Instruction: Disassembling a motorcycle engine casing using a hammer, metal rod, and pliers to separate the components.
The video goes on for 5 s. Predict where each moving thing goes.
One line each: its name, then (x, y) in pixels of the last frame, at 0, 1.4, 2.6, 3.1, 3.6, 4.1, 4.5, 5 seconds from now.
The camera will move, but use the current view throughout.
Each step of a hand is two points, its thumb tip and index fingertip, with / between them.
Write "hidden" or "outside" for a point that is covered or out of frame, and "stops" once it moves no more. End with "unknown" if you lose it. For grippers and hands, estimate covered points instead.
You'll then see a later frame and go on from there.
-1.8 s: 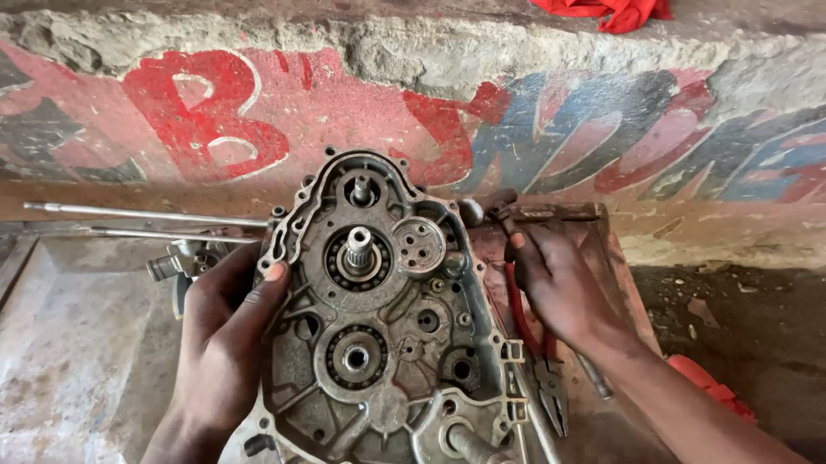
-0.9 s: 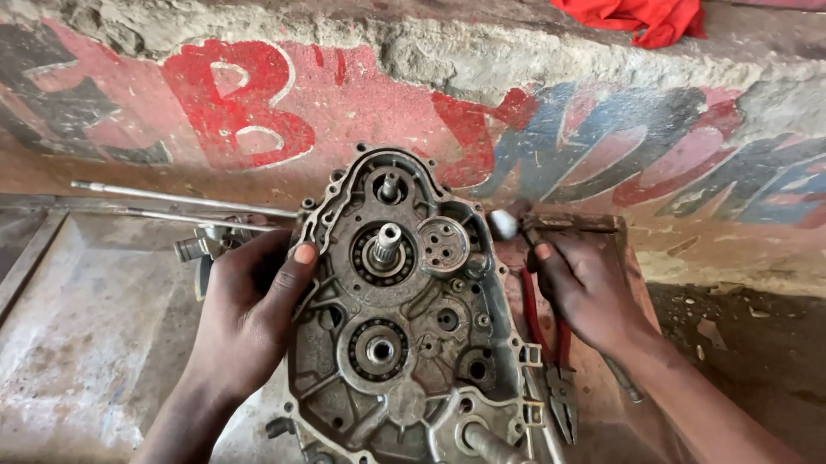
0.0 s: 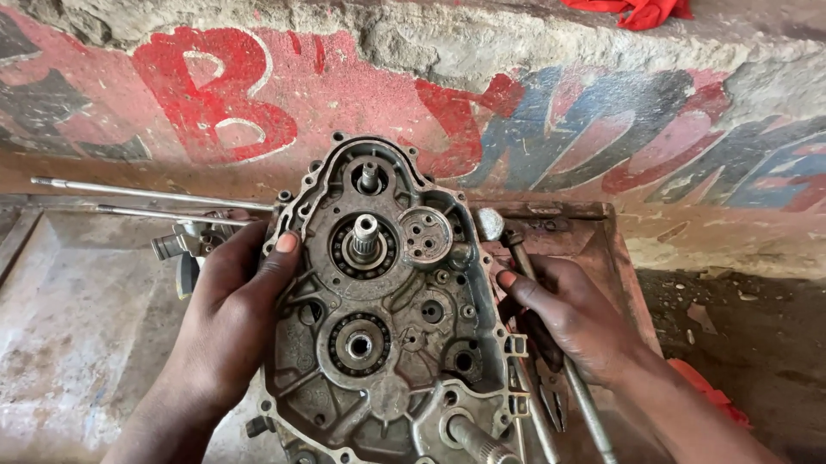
grey metal engine casing: (387, 309) (403, 269) stops
welded bolt-head metal hammer: (542, 312) (588, 285) (592, 328) (597, 323) (599, 253) (603, 239) (581, 241) (602, 232)
left hand: (296, 235)/(323, 234) (286, 219)/(299, 235) (295, 236)/(288, 279) (290, 235)/(286, 282) (292, 236)/(288, 278) (290, 234)/(284, 279) (288, 234)/(290, 278) (278, 241)/(296, 285)
right hand: (505, 282)/(493, 274) (572, 229)/(574, 272) (559, 276)/(545, 292) (561, 266)/(551, 302) (604, 196)/(593, 219) (613, 220)/(607, 222) (587, 223)/(583, 220) (614, 217)/(609, 214)

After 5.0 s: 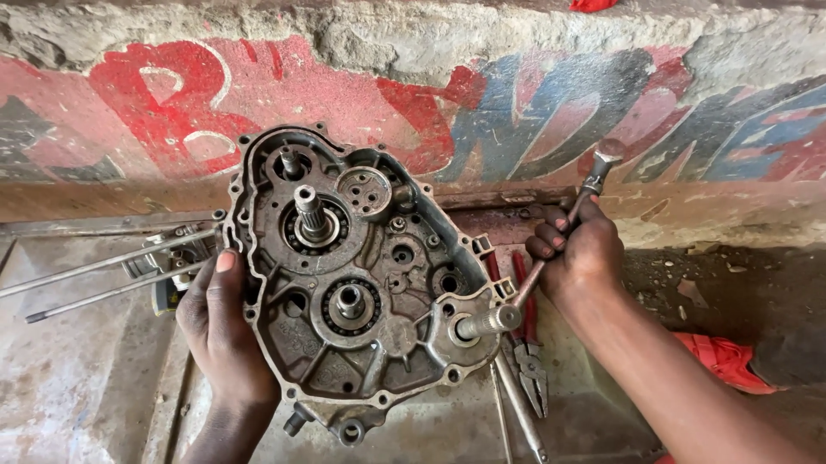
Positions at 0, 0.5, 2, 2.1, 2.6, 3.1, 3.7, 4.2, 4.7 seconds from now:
welded bolt-head metal hammer: (568, 219) (562, 221) (545, 216) (544, 216) (541, 223) (519, 234) (515, 251) (516, 257) (510, 260)
left hand: (227, 256)/(251, 298) (233, 251)/(232, 308) (234, 247)/(229, 302) (234, 246)/(232, 301) (238, 243)/(245, 297) (240, 242)/(257, 291) (231, 238)/(234, 291) (237, 228)/(251, 261) (244, 225)/(276, 251)
right hand: (578, 204)/(572, 201) (561, 211)/(562, 216) (538, 209)/(539, 205) (540, 205)/(535, 205) (538, 197)/(541, 197) (512, 190)/(490, 202) (497, 209)/(490, 212) (499, 210)/(498, 226) (494, 207)/(499, 233)

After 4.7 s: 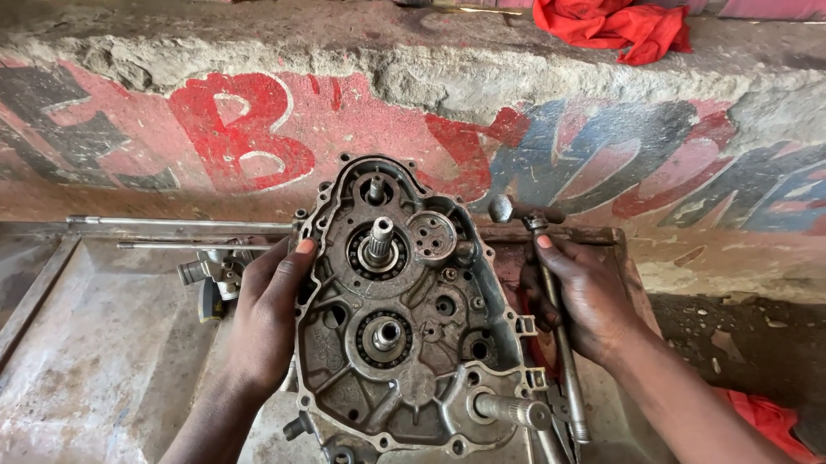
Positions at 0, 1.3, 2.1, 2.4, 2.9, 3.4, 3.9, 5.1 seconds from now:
grey metal engine casing: (404, 309) (399, 308) (401, 306) (402, 306) (402, 305) (400, 305) (402, 305) (412, 292)
welded bolt-head metal hammer: (551, 294) (540, 282) (531, 286) (530, 291) (529, 275) (561, 256) (521, 278) (467, 275)
left hand: (307, 241)/(332, 268) (298, 245)/(281, 291) (295, 241)/(294, 286) (309, 253)/(294, 301) (345, 295)/(337, 224) (389, 331)/(295, 234) (381, 317)/(290, 235) (340, 264)/(343, 264)
right hand: (537, 240)/(541, 266) (544, 238)/(529, 233) (530, 245)/(531, 242) (529, 251)/(518, 239) (518, 253)/(496, 268) (543, 234)/(532, 253) (507, 285)/(516, 297) (478, 301)/(452, 284)

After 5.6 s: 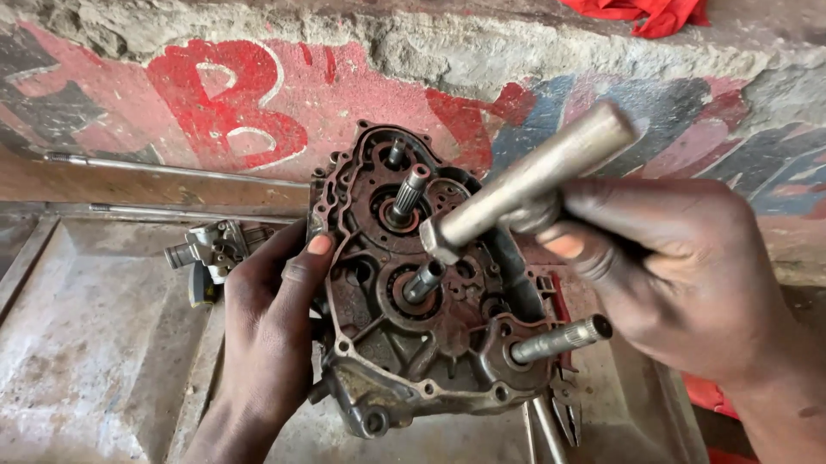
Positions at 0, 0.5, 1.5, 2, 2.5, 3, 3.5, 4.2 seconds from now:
grey metal engine casing: (423, 273) (425, 272) (406, 292) (396, 311) stops
welded bolt-head metal hammer: (549, 206) (532, 214) (540, 182) (546, 224) (529, 222) (519, 212) (506, 210) (619, 170)
left hand: (324, 239)/(356, 225) (318, 242)/(350, 222) (317, 251)/(320, 253) (301, 258)/(311, 247) (305, 254)/(326, 242) (308, 252)/(323, 252) (308, 250)/(326, 240) (307, 250)/(330, 242)
right hand: (547, 248)/(516, 219) (512, 245)/(468, 234) (532, 184)/(556, 230) (524, 182)/(516, 229) (502, 195)/(532, 241) (492, 207)/(525, 247) (483, 223)/(517, 258) (678, 116)/(605, 159)

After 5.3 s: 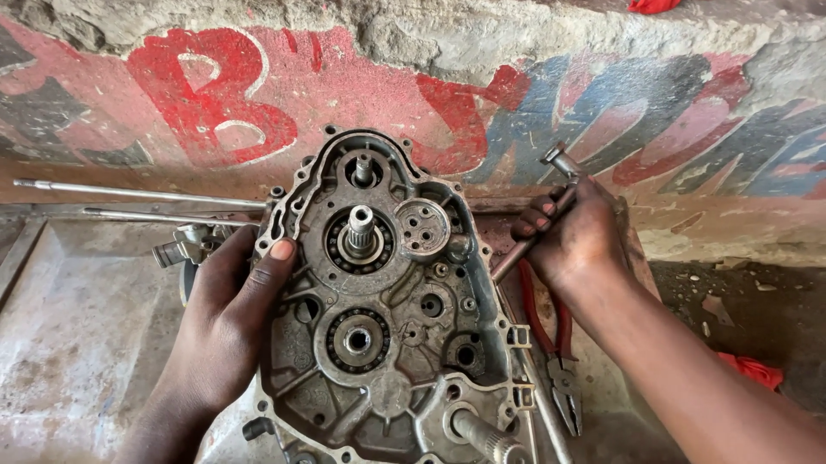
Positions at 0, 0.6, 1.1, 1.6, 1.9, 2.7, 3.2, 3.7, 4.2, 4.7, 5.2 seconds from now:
welded bolt-head metal hammer: (552, 214) (542, 214) (545, 208) (547, 198) (533, 225) (541, 211) (551, 231) (536, 295) (534, 284) (525, 285) (533, 282)
left hand: (286, 240)/(312, 244) (292, 239)/(316, 255) (288, 240)/(278, 282) (284, 237)/(286, 284) (282, 236)/(285, 281) (281, 238)/(295, 279) (283, 238)/(301, 275) (280, 247)/(313, 274) (252, 291)/(247, 265) (250, 296)/(245, 267) (247, 296)/(239, 269)
right hand: (580, 179)/(564, 191) (561, 177)/(544, 192) (567, 164)/(547, 182) (561, 153)/(548, 173) (543, 187)/(536, 194) (550, 173)/(541, 174) (540, 166)/(536, 181) (528, 245)/(519, 244) (522, 216)/(514, 240) (508, 228)/(495, 254) (521, 222)/(501, 255)

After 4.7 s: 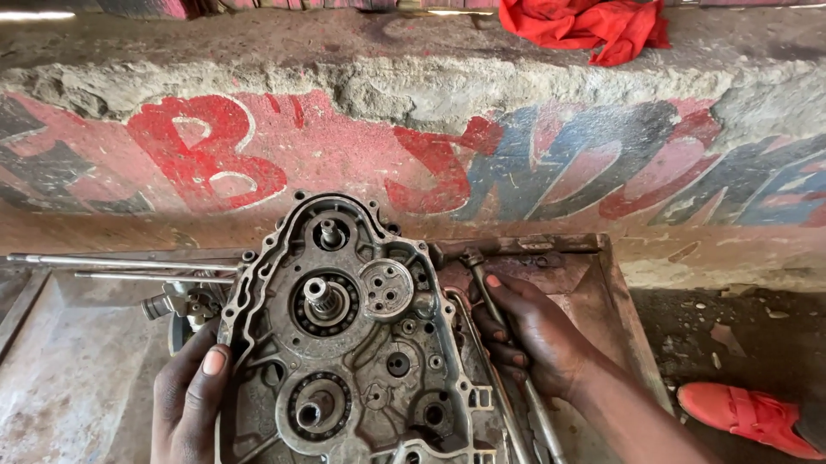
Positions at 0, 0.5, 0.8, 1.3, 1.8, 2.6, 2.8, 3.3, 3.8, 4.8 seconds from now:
welded bolt-head metal hammer: (503, 335) (513, 330) (519, 333) (520, 331) (518, 328) (531, 322) (523, 330) (520, 328) (515, 336) (519, 330)
left hand: (222, 361)/(222, 328) (221, 359)/(218, 328) (219, 359)/(218, 327) (216, 356)/(215, 328) (226, 347)/(235, 318) (240, 348)/(270, 339) (238, 349)/(274, 338) (239, 347)/(276, 323) (237, 349)/(263, 316) (251, 301)/(276, 338)
right hand: (484, 277)/(473, 302) (499, 269)/(480, 302) (501, 270)/(486, 308) (491, 277)/(503, 322) (495, 270)/(486, 305) (506, 263)/(508, 261) (496, 277)/(479, 297) (495, 268)/(505, 316) (484, 275)/(504, 319) (491, 280)/(508, 327)

